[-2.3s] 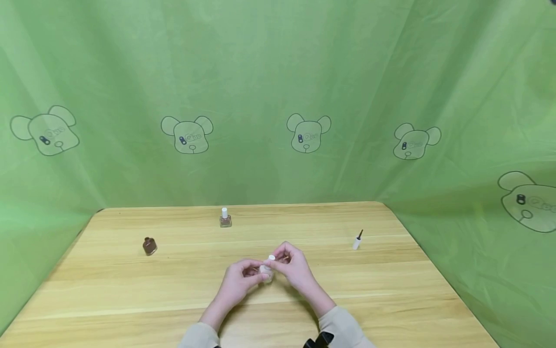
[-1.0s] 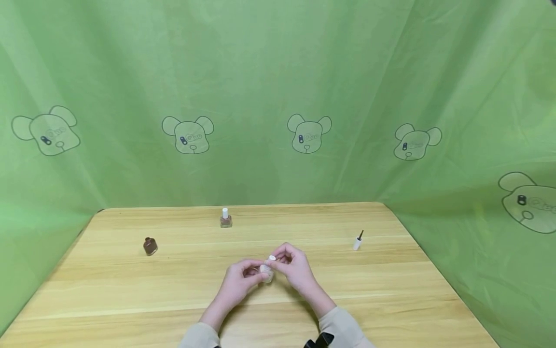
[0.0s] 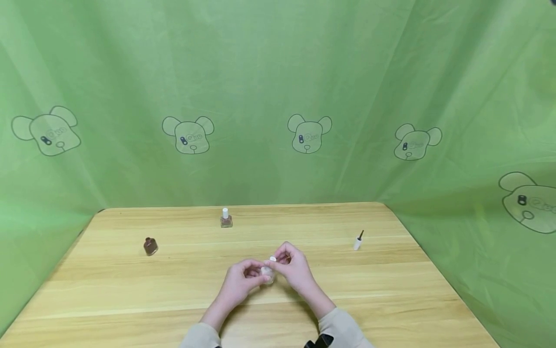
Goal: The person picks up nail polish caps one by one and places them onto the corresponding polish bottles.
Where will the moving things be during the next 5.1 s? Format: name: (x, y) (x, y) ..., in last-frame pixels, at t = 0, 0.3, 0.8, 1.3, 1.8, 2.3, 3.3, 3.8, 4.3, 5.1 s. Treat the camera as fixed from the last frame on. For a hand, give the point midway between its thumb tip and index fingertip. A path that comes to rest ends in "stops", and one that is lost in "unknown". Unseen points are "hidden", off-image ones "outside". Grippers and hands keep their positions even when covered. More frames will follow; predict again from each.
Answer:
pale nail polish bottle: (267, 273) (264, 270) (258, 259) (255, 244) (261, 233) (270, 224) (278, 218) stops
white cap with pale brush: (272, 261) (269, 259) (260, 251) (257, 236) (263, 225) (272, 217) (280, 211) stops
left hand: (281, 270) (279, 267) (272, 256) (270, 241) (276, 231) (285, 223) (292, 217) (293, 217) (292, 217) (286, 217)
right hand: (284, 259) (283, 255) (301, 242) (318, 234) (340, 227) (364, 225) (375, 231) (371, 237) (370, 242) (368, 243)

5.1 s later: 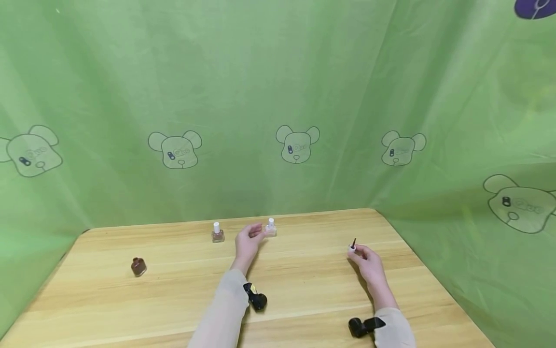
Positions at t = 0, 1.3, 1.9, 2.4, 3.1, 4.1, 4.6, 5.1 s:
dark red nail polish bottle: (138, 267) (138, 267) (138, 267) (138, 266) (137, 266) (145, 260) (161, 252) (186, 246)
white cap with dark red brush: (352, 250) (351, 250) (351, 248) (351, 248) (352, 248) (348, 245) (344, 243) (334, 243)
left hand: (279, 228) (245, 231) (204, 233) (169, 241) (154, 257) (165, 256) (182, 248) (205, 242)
right hand: (362, 249) (361, 248) (362, 246) (362, 247) (362, 247) (360, 243) (355, 240) (345, 240)

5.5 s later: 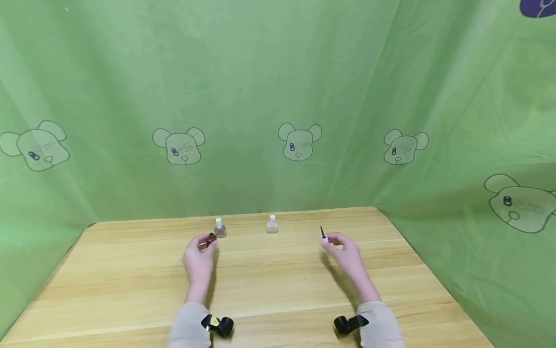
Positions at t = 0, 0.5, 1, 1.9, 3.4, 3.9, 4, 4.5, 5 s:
dark red nail polish bottle: (209, 241) (233, 242) (250, 246) (267, 254) (272, 257) (274, 259) (274, 259) (276, 260) (278, 261)
white cap with dark red brush: (326, 241) (316, 242) (308, 246) (302, 250) (298, 251) (297, 253) (297, 253) (295, 254) (294, 256)
left hand: (227, 238) (251, 239) (269, 243) (286, 251) (291, 255) (293, 256) (293, 256) (295, 257) (298, 259)
right hand: (336, 239) (326, 239) (317, 243) (311, 248) (307, 252) (306, 252) (306, 252) stops

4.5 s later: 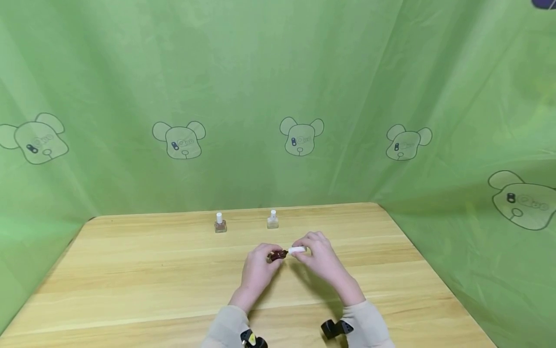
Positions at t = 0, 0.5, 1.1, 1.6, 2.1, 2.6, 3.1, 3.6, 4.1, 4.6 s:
dark red nail polish bottle: (277, 255) (279, 256) (280, 258) (282, 256) (283, 257) (284, 257) (285, 257) (286, 257) stops
right hand: (306, 250) (304, 251) (303, 252) (305, 238) (303, 240) (304, 241) (305, 236) (302, 238) (305, 242) (306, 241)

